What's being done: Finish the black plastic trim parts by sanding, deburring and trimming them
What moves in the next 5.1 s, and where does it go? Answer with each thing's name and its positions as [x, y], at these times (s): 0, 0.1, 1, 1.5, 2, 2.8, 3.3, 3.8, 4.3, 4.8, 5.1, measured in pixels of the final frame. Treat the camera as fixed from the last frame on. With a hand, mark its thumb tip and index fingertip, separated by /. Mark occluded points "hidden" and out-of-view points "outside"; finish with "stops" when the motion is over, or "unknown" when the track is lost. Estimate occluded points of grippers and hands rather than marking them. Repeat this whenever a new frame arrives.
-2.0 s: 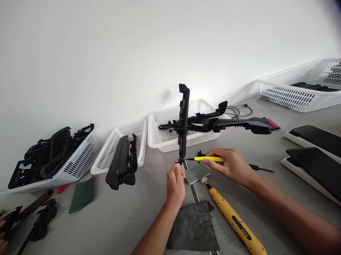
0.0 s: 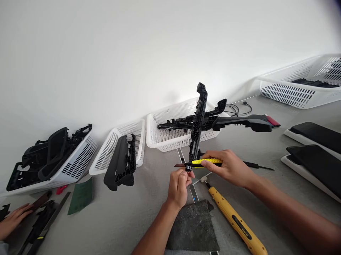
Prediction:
long black plastic trim part: [197, 129] [196, 130] [198, 126] [198, 128] [197, 127] [197, 129] [187, 134] [178, 135] [182, 137] [181, 141] [176, 148]
yellow and black utility knife: [204, 163] [204, 163] [205, 159] [205, 159] [204, 161] [207, 157] [204, 162] [208, 153] [209, 152] [209, 156] [206, 162]
left hand: [186, 170]/[193, 180] [187, 170]/[194, 180] [181, 162]/[188, 174] [180, 161]/[187, 174] [176, 161]/[185, 172] [185, 165]/[192, 178] [181, 162]/[184, 179] [179, 162]/[183, 179] [187, 165]/[193, 173] [181, 164]/[189, 158] [186, 163]/[188, 165]
right hand: [200, 160]/[201, 166] [200, 160]/[203, 167] [201, 158]/[211, 167] [201, 158]/[210, 166] [200, 161]/[211, 169] [202, 155]/[206, 162] [199, 161]/[202, 166] [204, 155]/[205, 159] [205, 151]/[206, 155] [204, 156]/[206, 161] [202, 162]/[203, 167]

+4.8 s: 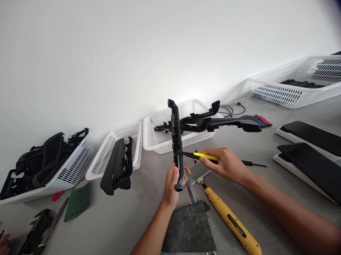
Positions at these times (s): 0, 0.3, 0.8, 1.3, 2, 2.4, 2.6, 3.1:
long black plastic trim part: [177, 143] [172, 151] [175, 152] [175, 156] [176, 160] [180, 173] [181, 178] [180, 183]
left hand: [177, 166]/[185, 159] [182, 165]/[184, 166] [184, 166]/[186, 168] [181, 165]/[183, 166] [179, 165]/[184, 165] [181, 167]/[184, 168] [183, 170]/[185, 171] [177, 163]/[183, 171]
right hand: [199, 157]/[201, 162] [197, 163]/[199, 168] [197, 162]/[194, 162] [196, 162]/[196, 164] [199, 155]/[200, 158] [196, 163]/[197, 166] [197, 161]/[196, 162] [199, 158]/[201, 161]

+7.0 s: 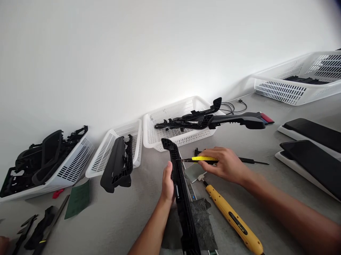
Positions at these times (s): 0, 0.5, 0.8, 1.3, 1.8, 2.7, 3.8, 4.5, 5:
long black plastic trim part: [183, 204] [186, 206] [186, 206] [187, 208] [195, 206] [196, 209] [198, 211] [198, 210] [189, 205]
yellow and black utility knife: [203, 159] [203, 157] [204, 156] [205, 155] [203, 158] [205, 152] [205, 153] [207, 150] [207, 154]
left hand: [170, 161]/[178, 171] [172, 162]/[178, 172] [173, 163]/[178, 173] [176, 165]/[179, 175] [177, 163]/[179, 171] [186, 172]/[185, 159] [180, 162]/[178, 174] [180, 161]/[180, 173] [168, 156]/[174, 172]
right hand: [200, 160]/[198, 160] [200, 158]/[199, 159] [200, 157]/[200, 159] [202, 155]/[201, 158] [199, 158]/[198, 161] [203, 154]/[200, 155] [203, 153]/[201, 155] [204, 151]/[204, 152] [204, 153]/[203, 153]

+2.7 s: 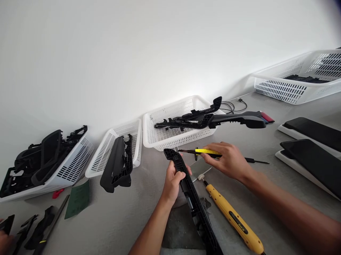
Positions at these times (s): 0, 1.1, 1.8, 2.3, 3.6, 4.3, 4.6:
long black plastic trim part: [196, 209] [199, 210] [198, 209] [189, 205] [183, 219] [198, 208] [203, 214]
yellow and black utility knife: [206, 152] [205, 152] [207, 149] [207, 153] hidden [228, 166] [228, 166]
white and grey-green sanding sponge: [199, 169] [199, 169] [199, 169] [199, 169] [199, 169] [191, 159] [191, 163]
left hand: [186, 172]/[185, 159] [180, 161]/[179, 174] [180, 161]/[180, 173] [168, 156]/[174, 171] [168, 158]/[176, 156] [188, 167]/[182, 153] [198, 177]/[188, 157]
right hand: [203, 154]/[201, 155] [203, 153]/[201, 155] [204, 150]/[204, 151] [204, 153]/[203, 153] [195, 167]/[190, 160] [192, 161]/[185, 159] [193, 154]/[185, 154]

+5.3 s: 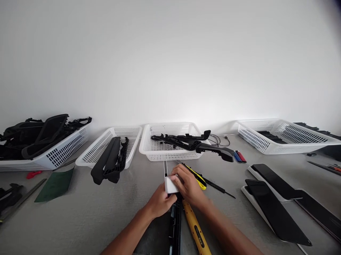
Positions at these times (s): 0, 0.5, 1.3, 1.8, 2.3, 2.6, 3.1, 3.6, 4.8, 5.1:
long black plastic trim part: [176, 230] [176, 227] [177, 228] [180, 231] [182, 230] [184, 229] [182, 227] [182, 225] [175, 227] [175, 226]
white and grey-green sanding sponge: [172, 185] [178, 177] [176, 178] [177, 180] [177, 181] [177, 180] [178, 182] [177, 187] [169, 178] [173, 175]
left hand: [175, 196]/[176, 192] [176, 195]/[178, 189] [177, 194]/[179, 189] [178, 194]/[174, 191] [177, 196]/[174, 191] [175, 189]/[174, 183] [173, 185]/[172, 180] [171, 183]/[169, 179] [173, 185]/[171, 179] [174, 186]/[173, 180]
right hand: [173, 175]/[172, 179] [176, 170]/[176, 177] [176, 169]/[178, 176] [175, 171]/[178, 177] [173, 172]/[177, 179] [175, 172]/[178, 179] [176, 172]/[182, 181] [175, 174]/[181, 182] [169, 183]/[166, 178] [175, 177]/[170, 172]

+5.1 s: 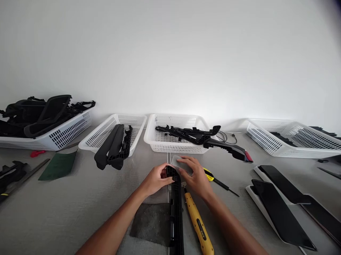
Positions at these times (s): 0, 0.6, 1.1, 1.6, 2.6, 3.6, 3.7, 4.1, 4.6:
long black plastic trim part: [177, 217] [177, 217] [177, 218] [177, 220] [179, 216] [176, 214] [175, 214] [173, 213] [157, 210]
white and grey-green sanding sponge: [178, 167] [168, 173] [171, 174] [165, 178] [176, 173] [182, 175] [182, 176] [179, 176] [168, 183]
left hand: [178, 178]/[176, 172] [176, 179]/[173, 176] [176, 182]/[173, 179] [175, 180]/[173, 177] [174, 171]/[171, 168] [174, 174]/[173, 168] [174, 173]/[173, 169] [170, 164]/[169, 170] [160, 156]/[157, 166]
right hand: [179, 169]/[174, 164] [172, 179]/[164, 172] [168, 183]/[171, 179] [161, 188]/[166, 179] [173, 180]/[175, 172] [178, 166]/[181, 160] [178, 167]/[181, 164] [176, 171]/[178, 167] [167, 200]/[163, 174]

